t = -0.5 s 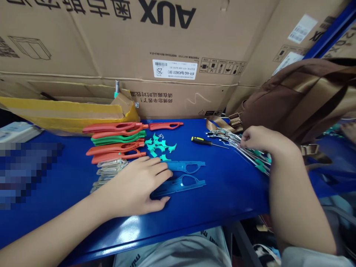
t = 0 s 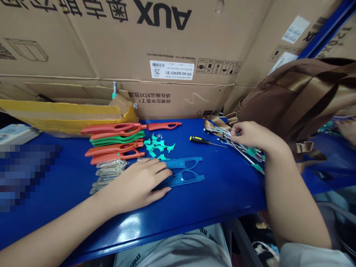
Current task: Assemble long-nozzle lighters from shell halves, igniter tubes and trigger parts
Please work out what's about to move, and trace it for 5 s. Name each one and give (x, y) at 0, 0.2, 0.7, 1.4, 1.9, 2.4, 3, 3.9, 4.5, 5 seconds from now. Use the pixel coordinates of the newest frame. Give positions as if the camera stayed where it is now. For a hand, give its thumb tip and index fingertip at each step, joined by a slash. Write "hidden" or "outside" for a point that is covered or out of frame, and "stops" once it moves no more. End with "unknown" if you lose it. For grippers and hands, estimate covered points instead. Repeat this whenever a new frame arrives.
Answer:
blue lighter shell base half: (181, 179) (179, 177) (179, 174) (176, 174) (176, 175) (179, 174) (171, 177) stops
metal igniter tube with wires: (236, 136) (232, 126) (203, 139) (187, 160) (190, 165) (198, 158) (194, 160) (192, 162) (194, 172) (194, 172)
left hand: (168, 187)/(170, 179) (168, 186)/(169, 178) (172, 179)/(164, 170) (171, 177)/(167, 150) (165, 168)/(169, 164) (171, 179)/(169, 166) (154, 187)/(161, 164) (163, 175)/(154, 184) (164, 175)/(153, 185) (163, 176)/(157, 178)
right hand: (232, 138)/(233, 138) (227, 127)/(229, 126) (199, 142)/(203, 141) (186, 163)/(186, 167) (190, 168)/(190, 168) (196, 161)/(196, 161) (193, 162)/(194, 161) (191, 165)/(192, 165) (195, 174)/(194, 175) (193, 176)/(194, 176)

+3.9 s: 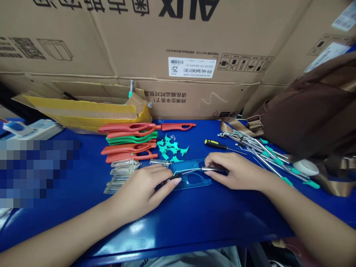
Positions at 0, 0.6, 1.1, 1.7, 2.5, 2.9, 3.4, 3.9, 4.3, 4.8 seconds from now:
metal igniter tube with wires: (209, 169) (211, 180) (211, 181) (211, 176) (210, 178) (209, 179) (204, 177) (204, 181) (210, 182) (209, 182)
left hand: (178, 181)/(167, 190) (179, 182)/(166, 191) (178, 182)/(170, 183) (175, 186)/(174, 186) (174, 185)/(174, 184) (174, 185)/(173, 185) (175, 182)/(174, 183) (180, 178)/(176, 182) (178, 173)/(172, 179) (175, 179)/(179, 178)
right hand: (208, 173)/(209, 172) (212, 183)/(211, 184) (210, 184)/(211, 185) (211, 180)/(210, 180) (210, 180)/(210, 181) (208, 179)/(209, 182) (201, 186)/(195, 180) (196, 187)/(192, 181) (209, 188)/(206, 183) (209, 182)/(211, 187)

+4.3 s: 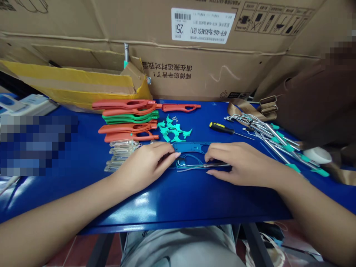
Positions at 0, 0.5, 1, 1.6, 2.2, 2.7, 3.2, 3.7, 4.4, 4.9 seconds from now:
metal igniter tube with wires: (212, 165) (211, 165) (213, 165) (204, 167) (202, 163) (198, 165) (205, 168) (213, 163) stops
teal plastic trigger: hidden hidden hidden hidden hidden hidden (185, 133) (188, 137) (198, 143) (199, 141)
left hand: (178, 155)/(173, 161) (176, 161)/(179, 160) (178, 160)/(183, 157) (176, 160)/(182, 157) (177, 166)/(182, 158) (176, 164)/(180, 157) (175, 167)/(180, 157) (174, 167)/(180, 156) (174, 162)/(180, 156) (174, 161)/(181, 157)
right hand: (210, 171)/(208, 166) (211, 165)/(213, 170) (211, 166)/(212, 166) (199, 170)/(195, 168) (202, 163)/(207, 162) (192, 169)/(191, 168) (194, 176)/(191, 174) (193, 138)/(190, 136) (204, 146)/(205, 148) (207, 145)/(206, 146)

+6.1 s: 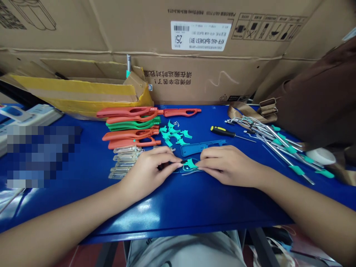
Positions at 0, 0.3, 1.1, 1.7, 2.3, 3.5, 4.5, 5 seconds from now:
metal igniter tube with wires: (198, 171) (198, 171) (208, 165) (207, 166) (196, 173) (200, 167) (197, 167) (197, 168)
left hand: (181, 164)/(183, 164) (180, 164)/(186, 162) (179, 171)/(184, 158) (179, 171)/(185, 160) (180, 171)/(185, 161) (180, 171)/(187, 161) (181, 162)/(184, 163) (181, 163)/(186, 164)

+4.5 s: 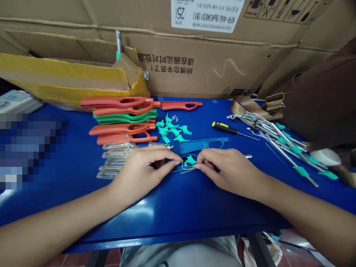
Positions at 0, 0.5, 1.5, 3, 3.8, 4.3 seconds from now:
metal igniter tube with wires: (197, 168) (197, 168) (197, 168) (195, 173) stops
teal plastic trigger: (190, 160) (191, 160) (190, 162) (187, 165) stops
right hand: (197, 166)/(201, 168) (197, 165)/(202, 169) (200, 167)/(191, 164) (200, 171)/(197, 171) stops

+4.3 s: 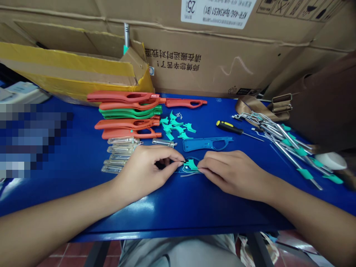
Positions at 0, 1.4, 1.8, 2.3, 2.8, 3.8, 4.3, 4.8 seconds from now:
metal igniter tube with wires: (199, 173) (249, 162) (247, 159) (244, 157) (242, 155) (244, 155) (209, 166) (214, 172)
left hand: (180, 162)/(185, 164) (177, 172)/(186, 160) (180, 173)/(189, 162) (178, 175)/(189, 160) (179, 177)/(188, 161) (176, 178)/(185, 168) (170, 176)/(186, 167) (174, 179)/(186, 171)
right hand: (203, 171)/(200, 171) (200, 172)/(196, 174) (198, 171)/(197, 172) (201, 171)/(202, 177) (203, 171)/(200, 176) (199, 176)/(194, 175) (205, 166)/(202, 169) (206, 171)/(197, 173)

